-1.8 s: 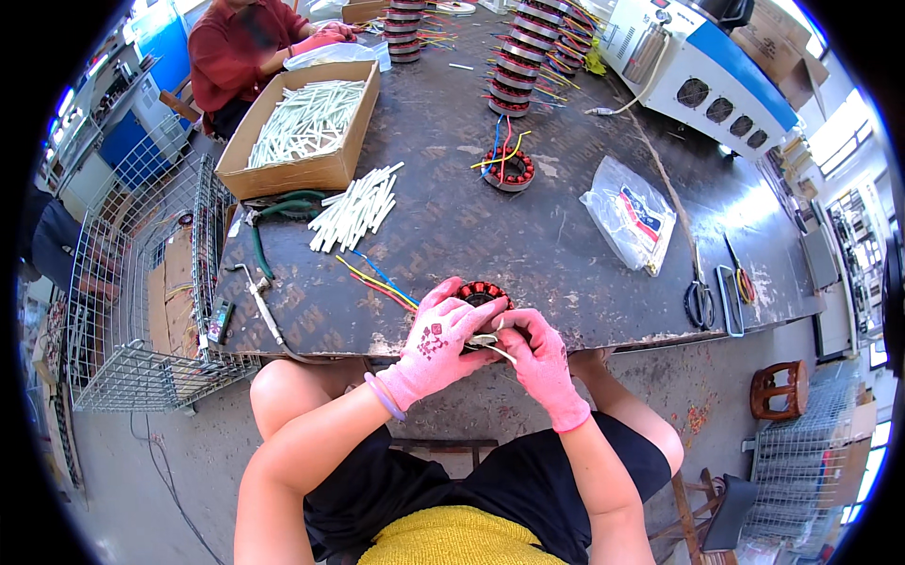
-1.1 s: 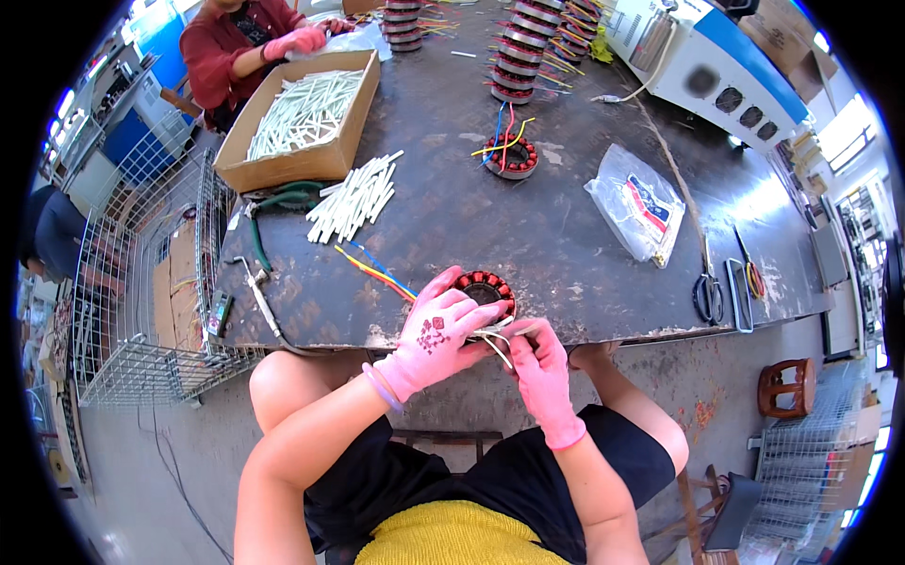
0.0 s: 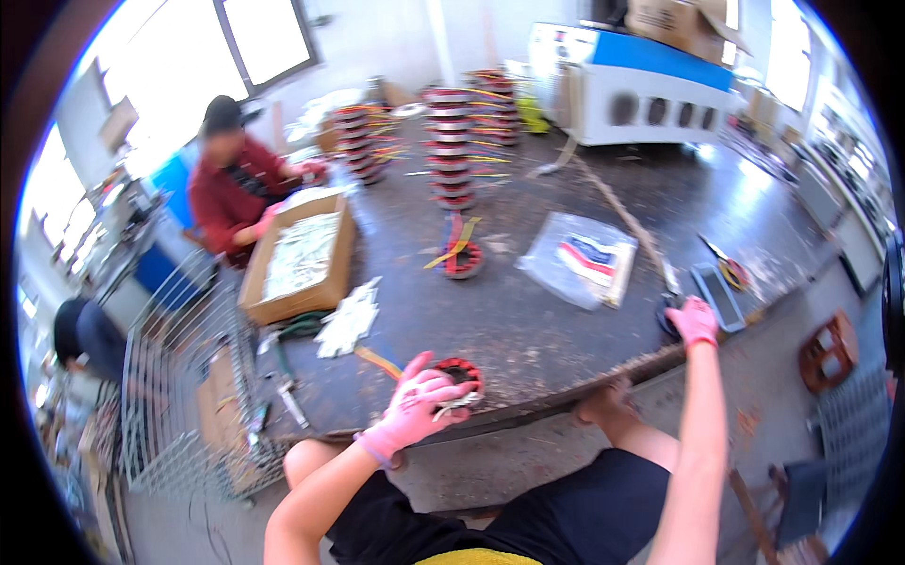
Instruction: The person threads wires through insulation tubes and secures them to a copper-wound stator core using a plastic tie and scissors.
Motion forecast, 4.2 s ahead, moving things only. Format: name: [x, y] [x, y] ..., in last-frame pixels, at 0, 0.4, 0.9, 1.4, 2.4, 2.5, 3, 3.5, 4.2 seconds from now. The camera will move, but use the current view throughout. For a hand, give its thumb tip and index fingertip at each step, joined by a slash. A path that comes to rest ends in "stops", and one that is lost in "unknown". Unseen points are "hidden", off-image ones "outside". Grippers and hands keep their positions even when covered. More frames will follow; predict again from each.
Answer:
large black-handled scissors: [670, 299] [672, 303] [676, 315] [510, 446] [500, 449] [493, 458] [467, 446] [464, 456] [444, 453]
cut plastic tie ends: hidden hidden hidden hidden [390, 411] [386, 412] [392, 409] [382, 399] [378, 389]
left hand: [461, 418]/[468, 389] [447, 416]/[460, 394] [428, 443]/[414, 419] [430, 425]/[438, 420] [411, 414]/[415, 404] [410, 404]/[408, 393] [409, 403]/[421, 406] [397, 390]/[405, 385] [396, 379]/[412, 385]
right hand: [665, 311]/[684, 311] [666, 310]/[684, 315] [664, 329]/[662, 316] [518, 461]/[514, 482] [500, 467]/[503, 481] [499, 469]/[499, 490] [476, 449]/[477, 481] [476, 469]/[474, 491] [459, 458]/[441, 485]

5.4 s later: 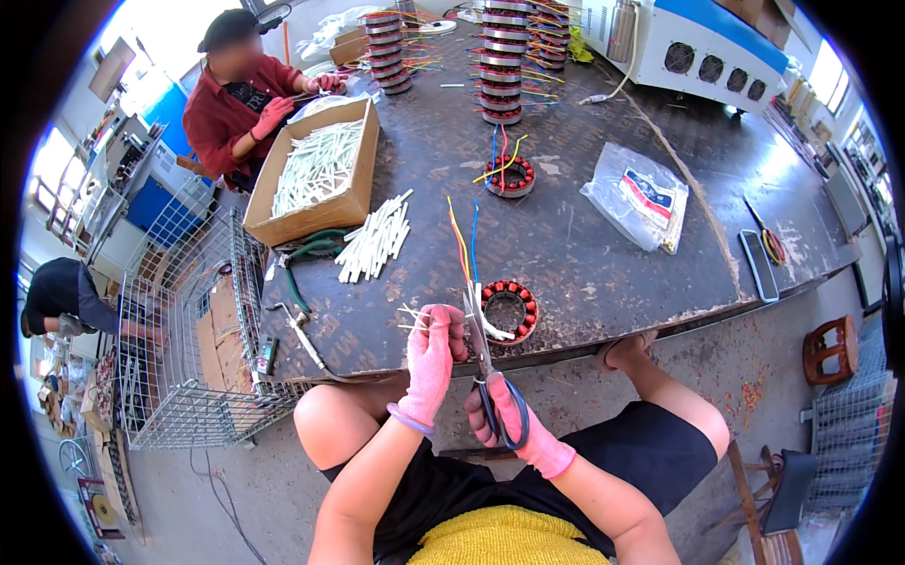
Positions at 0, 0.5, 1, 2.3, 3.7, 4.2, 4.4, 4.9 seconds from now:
copper-wound stator with colored wires: [508, 312] [508, 312] [508, 312] [290, 277] hidden hidden hidden hidden
copper-wound stator with colored wires: [509, 177] [509, 177] [509, 177] [509, 177] [509, 177] [499, 247] [500, 283] [491, 282]
large black-handled scissors: [489, 379] [541, 383] [742, 271] hidden [730, 265] stops
cut plastic tie ends: [416, 319] [411, 323] [248, 291] hidden hidden hidden hidden hidden
left hand: [439, 307]/[456, 317] [434, 304]/[453, 311] [266, 275]/[295, 293] [295, 321]/[290, 307] [438, 286]/[409, 237] [416, 272]/[388, 233] [424, 260]/[400, 227] [437, 264]/[405, 229]
right hand: [496, 371]/[470, 408] [552, 381]/[529, 410] [743, 278]/[756, 268] [394, 292]/[377, 264] [542, 183]/[547, 175] [511, 231]/[519, 227] [510, 269]/[522, 262] [473, 297]/[497, 292]

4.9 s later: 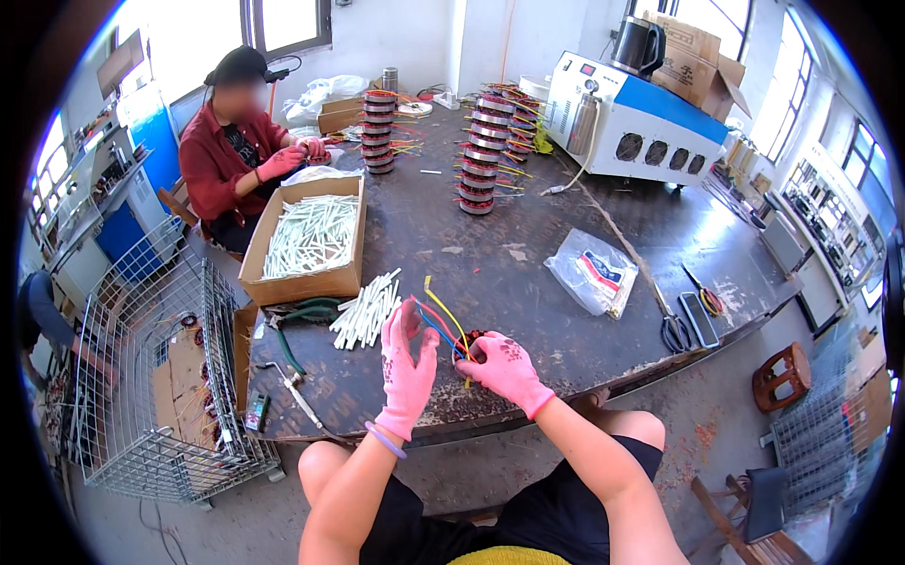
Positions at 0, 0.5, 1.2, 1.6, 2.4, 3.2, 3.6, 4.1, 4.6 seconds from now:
left hand: [431, 335]/[405, 303] [469, 376]/[470, 365] [471, 388]/[471, 368] [473, 399]/[470, 366] [467, 361]/[462, 340] [475, 343]/[482, 332] [477, 387]/[478, 371] [475, 377]/[474, 366] [473, 377]/[473, 363]
right hand: [458, 365]/[476, 361] [481, 351]/[472, 348] [487, 352]/[478, 345] [482, 364]/[475, 358] [498, 363]/[487, 351] [490, 358]/[478, 357] [487, 335]/[480, 341] [489, 337]/[484, 341] [502, 323]/[491, 332]

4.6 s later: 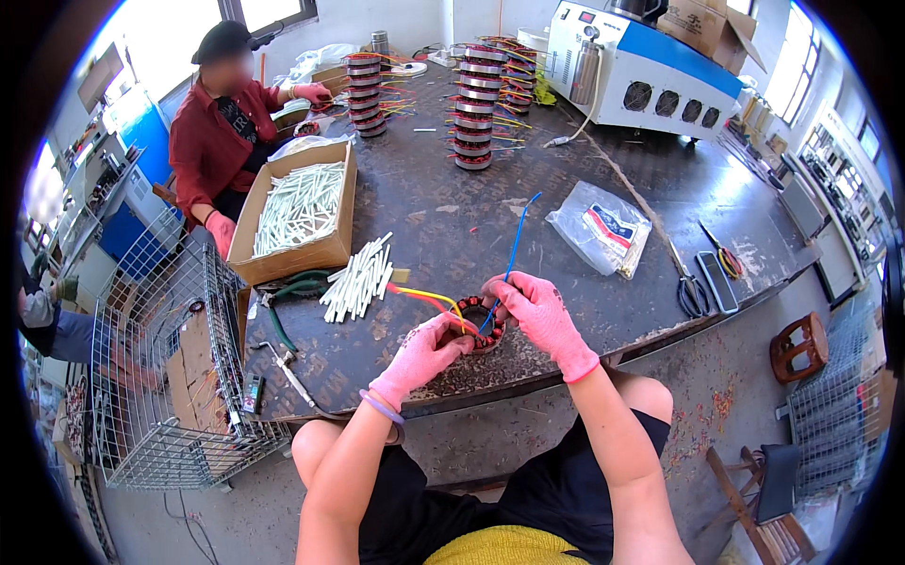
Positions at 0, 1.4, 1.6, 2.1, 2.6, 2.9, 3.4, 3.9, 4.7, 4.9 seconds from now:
copper-wound stator with colored wires: [478, 322] [473, 323] [473, 323] [465, 328] [459, 328] [461, 326] [475, 325] [480, 334] stops
handful of white insulation tubes: hidden hidden hidden hidden hidden [318, 201] [531, 271] [564, 214] [552, 209] [550, 210]
left hand: [470, 345]/[471, 331] [484, 345]/[488, 333] [481, 354]/[487, 341] [487, 360]/[483, 351] [481, 358]/[480, 345] [483, 353]/[480, 337] [469, 323]/[479, 313] [486, 303]/[501, 301] [491, 307]/[499, 296] [489, 310]/[499, 298]
right hand: [497, 286]/[487, 297] [437, 221]/[426, 216] [339, 219]/[332, 210] [334, 237]/[328, 223] [327, 238]/[332, 227] [311, 210]/[324, 206] [514, 275]/[516, 274] [549, 208]/[541, 208] [520, 224]/[532, 219] [516, 224]/[531, 226]

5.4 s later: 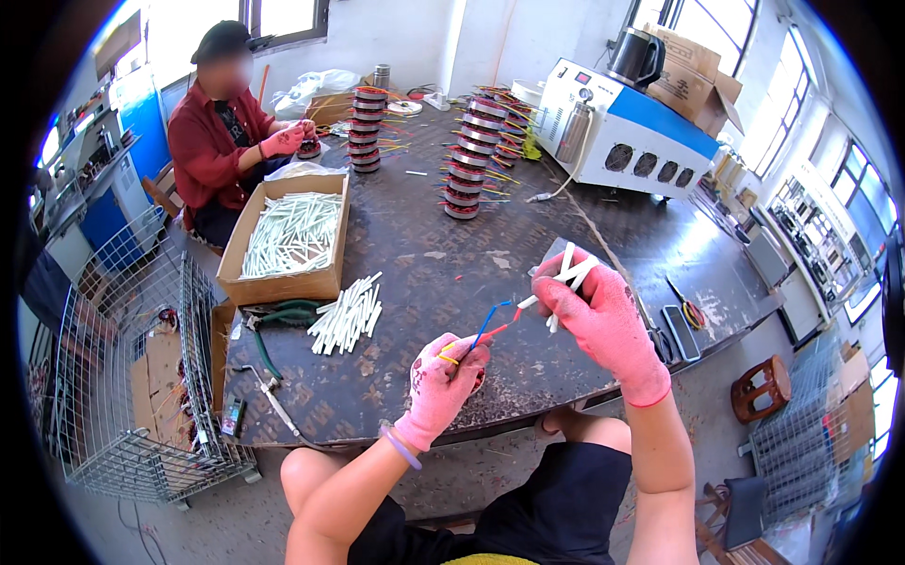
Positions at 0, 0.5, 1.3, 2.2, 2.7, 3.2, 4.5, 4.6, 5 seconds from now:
handful of white insulation tubes: [566, 278] [560, 278] [575, 287] [571, 293] [578, 293] [579, 295] [558, 306] stops
right hand: [537, 284]/[538, 285] [534, 280]/[534, 283] [549, 290]/[547, 288] [549, 295]/[542, 298] [554, 291]/[545, 298] [558, 293]/[546, 300] [530, 314]/[521, 316] [527, 311]/[518, 313] [538, 307]/[520, 292]

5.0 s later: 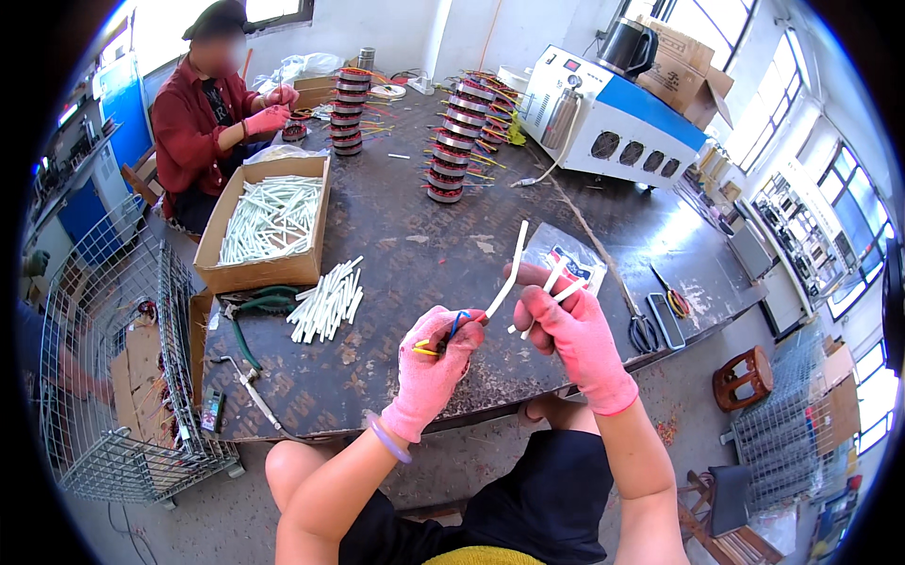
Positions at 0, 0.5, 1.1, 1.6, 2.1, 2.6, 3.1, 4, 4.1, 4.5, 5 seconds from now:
handful of white insulation tubes: [552, 291] [558, 285] [556, 291] [537, 308] [503, 318] [504, 325] [493, 349] [486, 357] [484, 357] [483, 358] [475, 367]
left hand: [475, 330]/[480, 318] [476, 332]/[482, 321] [479, 333]/[481, 317] [475, 329]/[479, 319] [461, 340]/[464, 328] [457, 345]/[461, 331] [486, 310]/[489, 297] [503, 437]/[501, 387] [495, 522]/[495, 495] [466, 391]/[436, 321] [488, 325]/[498, 320]
right hand: [529, 292]/[509, 276] [516, 288]/[508, 283] [514, 288]/[510, 286] [498, 301]/[497, 293] [479, 313]/[482, 302] [481, 328]/[486, 316] [469, 347]/[479, 334] [471, 355]/[474, 345] [467, 355]/[470, 346] [468, 360]/[470, 346] [463, 369]/[467, 355]

